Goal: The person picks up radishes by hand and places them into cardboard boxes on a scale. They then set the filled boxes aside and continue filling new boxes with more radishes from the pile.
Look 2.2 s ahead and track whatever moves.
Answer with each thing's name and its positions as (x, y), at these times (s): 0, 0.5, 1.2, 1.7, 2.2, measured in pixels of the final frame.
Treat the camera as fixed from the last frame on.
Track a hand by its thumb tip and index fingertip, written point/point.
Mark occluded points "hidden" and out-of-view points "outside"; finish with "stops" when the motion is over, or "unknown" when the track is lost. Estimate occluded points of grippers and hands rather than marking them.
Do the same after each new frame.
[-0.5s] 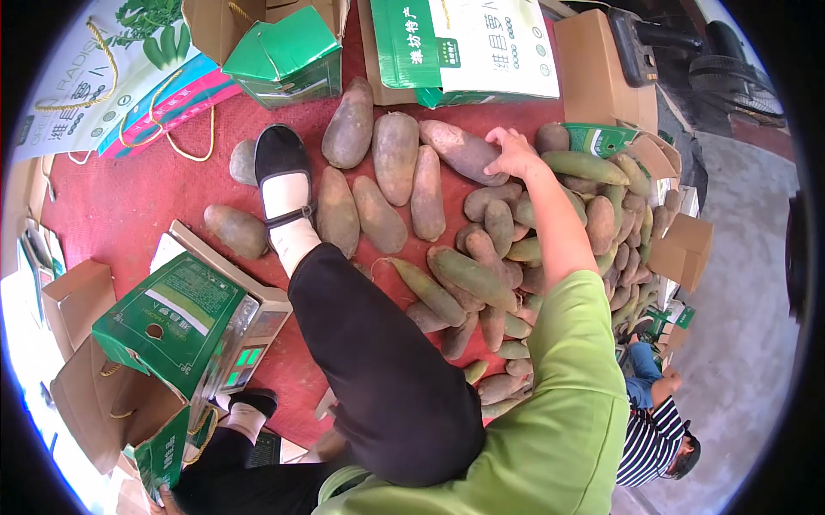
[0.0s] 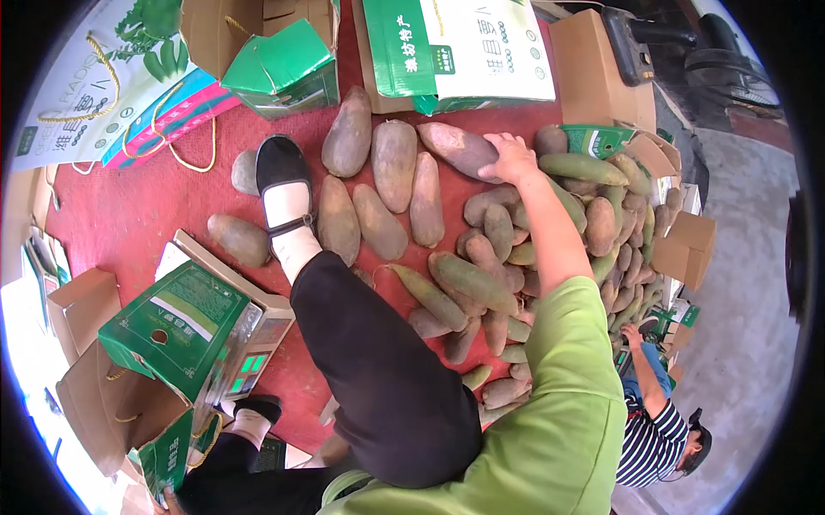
white and green printed radish box: (458, 49) (458, 49) (509, 38) (503, 29) (503, 29)
right hand: (486, 169)/(486, 133) (435, 126)/(448, 103) (486, 113)/(498, 119) (416, 110)/(418, 100) (272, 128)/(282, 98)

